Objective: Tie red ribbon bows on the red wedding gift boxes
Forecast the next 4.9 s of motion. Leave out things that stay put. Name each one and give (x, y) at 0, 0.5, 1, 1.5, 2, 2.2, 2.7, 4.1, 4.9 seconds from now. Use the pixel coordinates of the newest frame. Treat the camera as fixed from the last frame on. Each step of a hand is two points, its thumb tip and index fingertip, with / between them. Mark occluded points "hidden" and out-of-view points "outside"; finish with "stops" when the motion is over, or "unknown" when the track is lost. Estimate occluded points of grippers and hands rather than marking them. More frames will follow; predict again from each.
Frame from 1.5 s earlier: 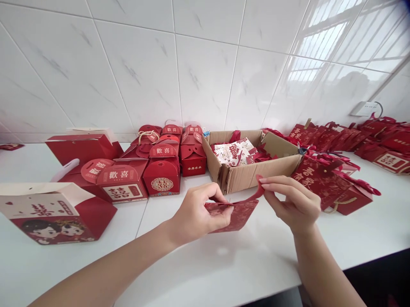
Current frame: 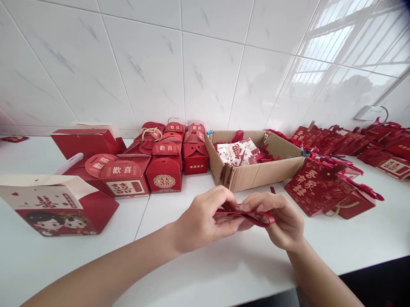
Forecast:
red floral gift box with gold characters: (240, 220) (238, 219) (236, 216) (235, 217) (237, 217) (236, 218) (306, 197) (332, 190) (332, 190)
red ribbon strap: (264, 218) (259, 219) (249, 204) (246, 197) (245, 197) (243, 193) (348, 172) hidden hidden
cream and red cartoon couple gift box: (59, 206) (59, 206) (59, 206) (59, 206) (59, 206) (59, 206) (59, 206) (136, 239) (222, 223)
left hand: (243, 222)/(237, 213) (237, 215)/(239, 214) (235, 211)/(234, 209) (232, 206)/(235, 202) (232, 205)/(231, 207) (232, 202)/(229, 204) (229, 199)/(217, 171) (140, 250)/(107, 195) (221, 156)/(224, 149)
right hand: (264, 218)/(260, 214) (251, 220)/(241, 205) (243, 216)/(240, 204) (241, 207)/(239, 203) (234, 207)/(240, 204) (234, 206)/(240, 202) (319, 182)/(330, 180) (273, 144)/(272, 142) (260, 156)/(258, 155)

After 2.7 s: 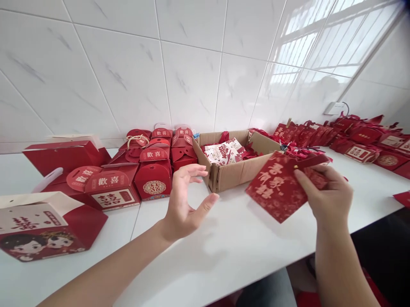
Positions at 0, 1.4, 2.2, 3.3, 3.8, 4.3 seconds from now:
red floral gift box with gold characters: (282, 186) (299, 180) stops
cream and red cartoon couple gift box: (45, 227) (129, 247) (212, 221) stops
open cardboard box of ribbons and cards: (236, 160) (236, 160) (236, 160) (246, 154) stops
stack of white and red printed cards: (218, 153) (218, 153) (218, 153) (223, 146) (272, 129) (254, 143)
left hand: (216, 197)/(202, 172) (134, 258)/(95, 207) (207, 157)/(210, 151) (207, 175)/(207, 169) stops
right hand: (293, 173)/(302, 170) (252, 143)/(252, 141) (245, 155)/(243, 154) (221, 155)/(219, 132) (262, 133)/(280, 121) (231, 145)/(232, 145)

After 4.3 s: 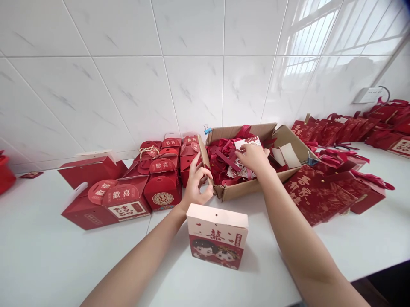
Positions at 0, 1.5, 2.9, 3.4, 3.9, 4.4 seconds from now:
cream and red cartoon couple gift box: (217, 237) (217, 237) (217, 237) (219, 242) (219, 212) (218, 212)
open cardboard box of ribbons and cards: (252, 165) (241, 165) stops
red ribbon strap: (227, 159) (211, 173) (203, 210) (293, 306) (244, 248) (220, 205)
left hand: (212, 188)/(211, 182) (207, 181)/(210, 170) (205, 190)/(207, 193) (205, 228)/(221, 202) (206, 198)/(208, 202) (206, 198)/(208, 189)
right hand: (238, 151)/(241, 150) (224, 171)/(218, 174) (224, 191)/(218, 208) (295, 262)/(311, 296) (247, 228)/(243, 233) (228, 191)/(222, 199)

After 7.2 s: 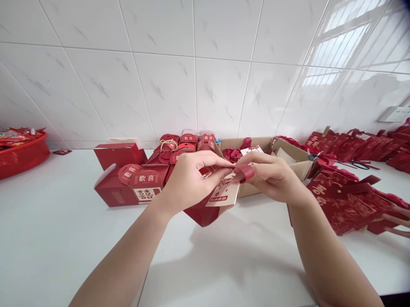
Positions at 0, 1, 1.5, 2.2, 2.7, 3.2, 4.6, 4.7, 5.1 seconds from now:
cream and red cartoon couple gift box: (215, 196) (220, 192) (220, 189) (237, 184) (239, 179) (230, 158) (232, 159) stops
red ribbon strap: (244, 173) (251, 172) (255, 170) (250, 169) (254, 187) (262, 216) (255, 195) stops
left hand: (230, 171)/(235, 170) (238, 169)/(242, 164) (242, 174)/(247, 168) (243, 174)/(244, 172) (241, 177)/(250, 182) (238, 185)/(254, 200) (239, 179)/(257, 189) stops
right hand: (247, 174)/(238, 185) (254, 174)/(248, 186) (253, 171)/(245, 179) (250, 176)/(244, 167) (259, 178)/(253, 175) (268, 185)/(260, 187) (260, 177)/(250, 175) stops

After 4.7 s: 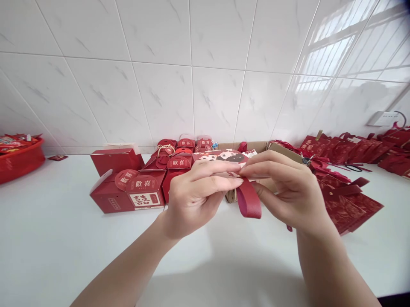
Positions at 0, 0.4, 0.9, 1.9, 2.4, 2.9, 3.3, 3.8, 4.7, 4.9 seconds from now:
cream and red cartoon couple gift box: (225, 164) (228, 161) (231, 173) (284, 202) (293, 208) (287, 209) (296, 201) stops
red ribbon strap: (249, 199) (249, 198) (242, 195) (293, 192) (301, 192) (294, 194) (300, 184) stops
plain red gift box with window: (115, 161) (115, 161) (115, 161) (115, 161) (115, 161) (111, 163) (99, 155) (144, 160) (207, 197) (206, 198)
white card with wedding couple picture: hidden hidden hidden (247, 168) (247, 168) (247, 168) (247, 168) (245, 166) (226, 170) (220, 182)
left hand: (232, 183)/(248, 193) (230, 183)/(248, 190) (231, 183)/(239, 186) (218, 174)/(213, 151) (116, 158)/(94, 149) (113, 165)/(94, 158) (99, 149)/(66, 142) (148, 150)/(120, 134) (204, 181)/(207, 182) (202, 185)/(210, 179)

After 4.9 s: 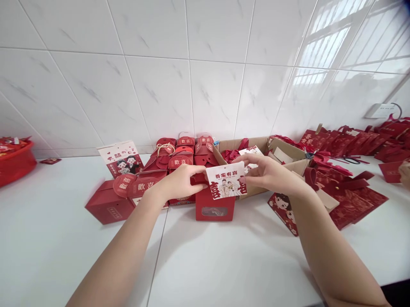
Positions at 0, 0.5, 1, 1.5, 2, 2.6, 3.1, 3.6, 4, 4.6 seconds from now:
white card with wedding couple picture: (227, 181) (216, 187) (217, 194) stops
left hand: (208, 185)/(215, 179) (206, 185)/(212, 175) (201, 187)/(211, 174) (217, 184)/(219, 184) (216, 185)/(217, 184) (215, 184)/(215, 186) (216, 184)/(218, 182) (217, 186)/(215, 187) stops
right hand: (242, 180)/(233, 166) (228, 182)/(221, 179) (228, 184)/(222, 182) (237, 192)/(221, 177) (238, 186)/(228, 187) (224, 184)/(220, 185) (226, 183)/(231, 187) (230, 174)/(231, 180) (255, 162)/(252, 160) (249, 164)/(239, 162)

